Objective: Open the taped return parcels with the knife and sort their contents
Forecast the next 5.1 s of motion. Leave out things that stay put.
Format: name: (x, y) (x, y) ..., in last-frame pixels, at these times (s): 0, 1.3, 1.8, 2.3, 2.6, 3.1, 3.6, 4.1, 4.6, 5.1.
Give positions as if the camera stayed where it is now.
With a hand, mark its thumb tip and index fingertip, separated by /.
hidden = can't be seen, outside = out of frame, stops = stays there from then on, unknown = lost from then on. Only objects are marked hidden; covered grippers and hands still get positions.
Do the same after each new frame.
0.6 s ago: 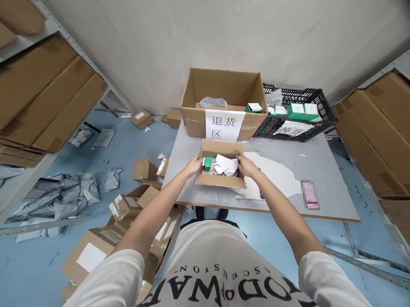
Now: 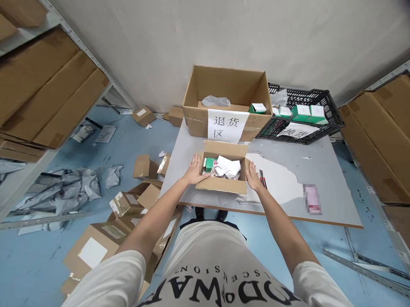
small brown cardboard parcel: (223, 169) (224, 168) (224, 170) (224, 170) (224, 169) (223, 169) (222, 168) (217, 162) (205, 156) (207, 157)
green and white product box: (209, 164) (205, 167) (205, 166) (212, 159) (224, 156) (222, 159) (223, 160) (221, 157) (238, 139) (268, 159)
left hand: (210, 174)/(200, 157) (208, 190)/(210, 177) (210, 195)/(210, 182) (210, 193)/(210, 181) (212, 195)/(211, 179) (220, 186)/(215, 175) (214, 195)/(211, 181) (209, 185)/(207, 177) (208, 182)/(204, 161) (246, 185)/(242, 156)
right hand: (247, 171)/(250, 162) (207, 166)/(205, 164) (210, 172)/(205, 162) (216, 168)/(212, 150) (225, 165)/(227, 147) (225, 166)/(226, 151) (226, 168)/(224, 155) (225, 163)/(223, 151) (241, 148)/(242, 132) (272, 169)/(276, 153)

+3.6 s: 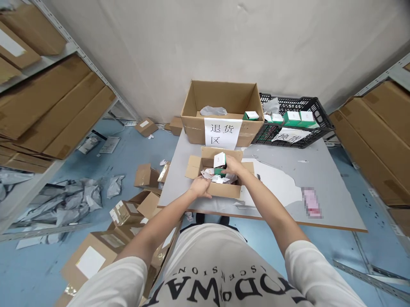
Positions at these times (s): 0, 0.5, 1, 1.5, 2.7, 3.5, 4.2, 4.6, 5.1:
small brown cardboard parcel: (220, 173) (214, 168) (203, 162) stops
green and white product box: (220, 165) (217, 161) (229, 143) (259, 161) (243, 184) (243, 185) (239, 186) (240, 186) (244, 187)
left hand: (211, 199)/(209, 185) (206, 190)/(204, 181) (205, 186)/(202, 167) (240, 187)/(236, 160) (234, 180)/(236, 168) (242, 205)/(247, 189) (242, 206)/(248, 190) (241, 205)/(247, 190) (245, 207)/(250, 190)
right hand: (222, 173)/(220, 160) (220, 167)/(219, 156) (233, 152)/(233, 137) (263, 170)/(265, 155) (247, 190)/(248, 174) (252, 173)/(250, 174) (247, 186)/(238, 180) (248, 188)/(238, 180) (249, 188)/(243, 181)

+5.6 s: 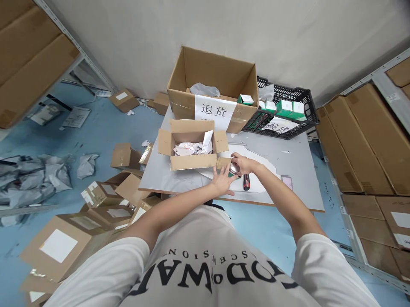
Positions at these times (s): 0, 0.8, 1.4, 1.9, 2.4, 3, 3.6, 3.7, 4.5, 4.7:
pink bottle with metal lid: (234, 168) (235, 167) (235, 169) (237, 167) (237, 166) (248, 155) (243, 158) (241, 160) (232, 173) (231, 173)
left hand: (234, 195)/(237, 176) (227, 185)/(238, 176) (228, 191)/(235, 176) (238, 179)/(235, 158) (236, 181)/(233, 158) (234, 180)/(231, 157) (239, 179)/(235, 150) (240, 181)/(236, 153) (233, 188)/(233, 170) (231, 186)/(233, 172)
right hand: (238, 175)/(232, 167) (239, 174)/(234, 166) (238, 176)/(232, 166) (239, 175)/(232, 162) (244, 172)/(240, 165) (260, 161)/(259, 155) (258, 155)/(261, 150) (255, 154)/(256, 150) (251, 156)/(238, 155) (246, 157)/(238, 157)

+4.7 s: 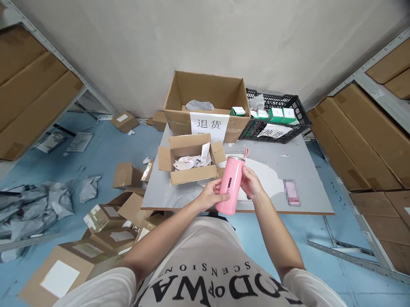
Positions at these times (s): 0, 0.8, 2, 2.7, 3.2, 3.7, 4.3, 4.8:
green and white product box: hidden (224, 175) (224, 175) (224, 175) (227, 179) (228, 180) (228, 181) (229, 184)
pink bottle with metal lid: (230, 184) (232, 179) (232, 187) (237, 182) (244, 168) (238, 170) (240, 171) (237, 173)
left hand: (231, 198)/(232, 183) (231, 198)/(224, 182) (218, 192)/(234, 195) (230, 200)/(229, 185) (231, 201)/(234, 186) (230, 200)/(233, 186) (227, 201)/(231, 187) (225, 200)/(231, 190)
right hand: (242, 167)/(235, 167) (243, 165)/(241, 162) (253, 166)/(243, 159) (249, 168)/(250, 160) (254, 168)/(263, 157) (243, 174)/(250, 161) (245, 175)/(252, 163) (241, 177)/(246, 164)

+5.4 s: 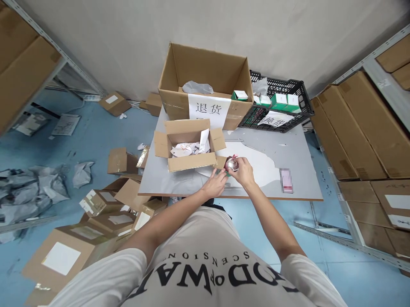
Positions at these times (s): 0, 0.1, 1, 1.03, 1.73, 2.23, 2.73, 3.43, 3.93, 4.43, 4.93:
left hand: (224, 186)/(228, 179) (224, 186)/(228, 179) (224, 187)/(228, 181) (224, 187)/(228, 181) (223, 172)/(220, 172) (227, 167)/(224, 170) (229, 169)/(226, 170) (232, 172)/(229, 167) (233, 174)/(232, 161) (232, 175)/(235, 163) (228, 175)/(235, 162)

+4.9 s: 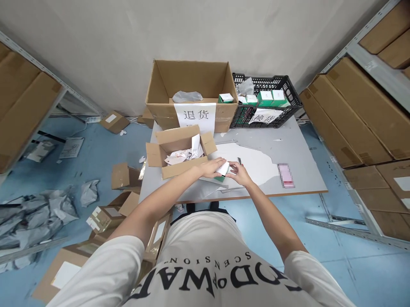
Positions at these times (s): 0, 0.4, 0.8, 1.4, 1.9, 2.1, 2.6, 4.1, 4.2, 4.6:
green and white product box: (222, 171) (222, 172) (221, 173) (222, 170) (225, 160) (222, 161) (221, 161) (265, 122) (286, 106) (329, 61)
left hand: (222, 177)/(228, 163) (222, 177)/(228, 164) (220, 177)/(227, 163) (211, 176)/(213, 158) (201, 175)/(195, 159) (202, 176)/(196, 160) unknown
right hand: (226, 176)/(227, 163) (228, 169)/(227, 166) (228, 173)/(224, 162) (224, 178)/(226, 167) (230, 163)/(233, 154) (225, 166)/(229, 156) (222, 168)/(226, 157) (264, 128)/(282, 116) (282, 113)/(306, 98) (323, 68)/(351, 51)

